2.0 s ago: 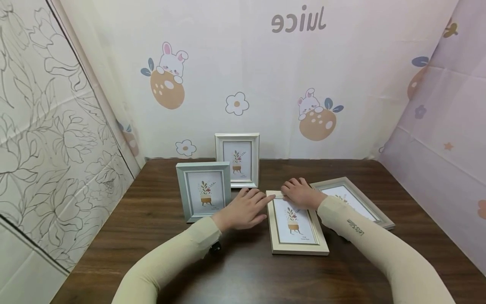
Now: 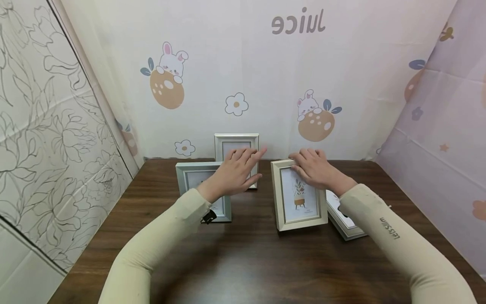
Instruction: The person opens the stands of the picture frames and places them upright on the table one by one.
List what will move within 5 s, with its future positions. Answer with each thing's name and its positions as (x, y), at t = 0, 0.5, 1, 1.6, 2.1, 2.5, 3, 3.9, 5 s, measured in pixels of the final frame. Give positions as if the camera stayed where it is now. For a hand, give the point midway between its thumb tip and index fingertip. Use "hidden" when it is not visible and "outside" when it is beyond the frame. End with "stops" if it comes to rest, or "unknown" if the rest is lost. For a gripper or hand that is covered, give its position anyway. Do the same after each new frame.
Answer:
cream picture frame: (299, 195) (300, 191) (299, 186) (294, 176) (295, 165) (293, 160) (292, 157) (291, 163) (286, 168)
left hand: (271, 163) (266, 152) (264, 149) (264, 150) (265, 149) (264, 147) (266, 147) (278, 159) (274, 154)
right hand: (300, 163) (299, 161) (301, 161) (306, 164) (314, 158) (315, 160) (316, 163) (311, 168) (309, 170)

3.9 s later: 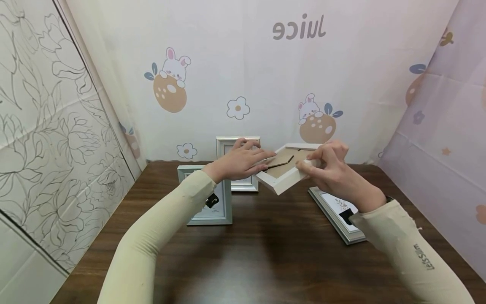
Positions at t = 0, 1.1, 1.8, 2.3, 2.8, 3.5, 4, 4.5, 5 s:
cream picture frame: (289, 165) (286, 171) (286, 172) (287, 172) (288, 171) (291, 174) (287, 179) (284, 185) (276, 194)
left hand: (279, 162) (275, 157) (274, 161) (274, 158) (269, 145) (285, 150) (286, 152) (279, 156) (270, 166)
right hand: (311, 170) (308, 172) (309, 171) (309, 169) (308, 158) (301, 149) (295, 151) (290, 156) (281, 166)

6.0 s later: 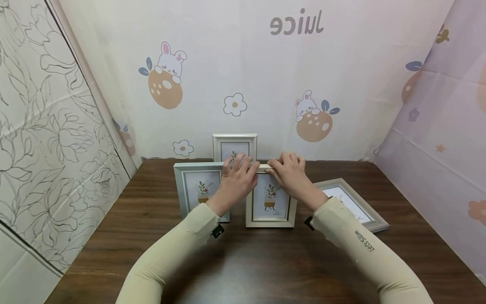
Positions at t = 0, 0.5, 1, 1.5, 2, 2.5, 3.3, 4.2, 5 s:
silver-gray picture frame: (350, 205) (350, 205) (350, 205) (350, 205) (350, 205) (350, 205) (342, 204) (358, 196) (362, 178)
left hand: (264, 170) (265, 170) (275, 171) (294, 183) (308, 209) (313, 227) (312, 225) (312, 211) (301, 175)
right hand: (275, 170) (275, 169) (286, 165) (320, 157) (351, 178) (361, 193) (363, 190) (363, 174) (369, 161)

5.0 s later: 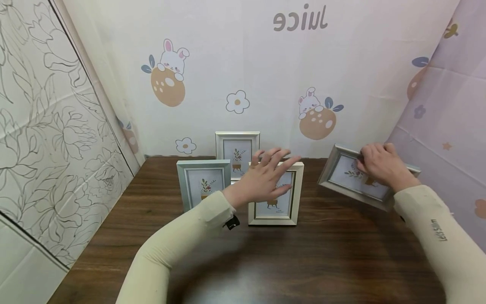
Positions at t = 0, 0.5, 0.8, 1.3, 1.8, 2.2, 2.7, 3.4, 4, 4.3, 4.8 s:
silver-gray picture frame: (366, 177) (363, 153) (361, 147) (353, 140) (346, 133) (343, 124) (334, 123) (303, 142) (281, 167) (282, 169) (286, 167)
left hand: (304, 173) (290, 146) (280, 137) (269, 127) (262, 120) (260, 115) (261, 108) (270, 115) (281, 143) (281, 146) (280, 136)
right hand: (373, 159) (375, 130) (373, 121) (367, 117) (351, 118) (344, 122) (338, 130) (326, 154) (312, 180) (312, 184) (315, 181)

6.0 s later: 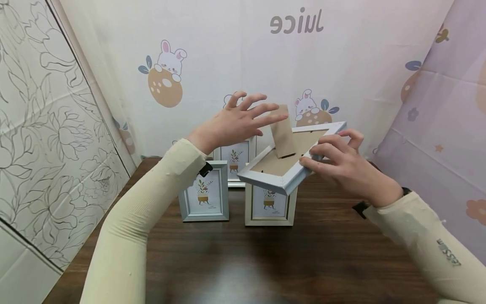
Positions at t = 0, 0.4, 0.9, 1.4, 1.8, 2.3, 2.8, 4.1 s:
silver-gray picture frame: (292, 154) (305, 144) (326, 139) (333, 144) (335, 148) (338, 150) (348, 160) (351, 208)
left hand: (280, 127) (283, 127) (286, 137) (294, 143) (309, 144) (314, 137) (322, 140) (346, 174)
right hand: (316, 167) (326, 148) (342, 140) (354, 141) (361, 143) (367, 146) (384, 156) (392, 197)

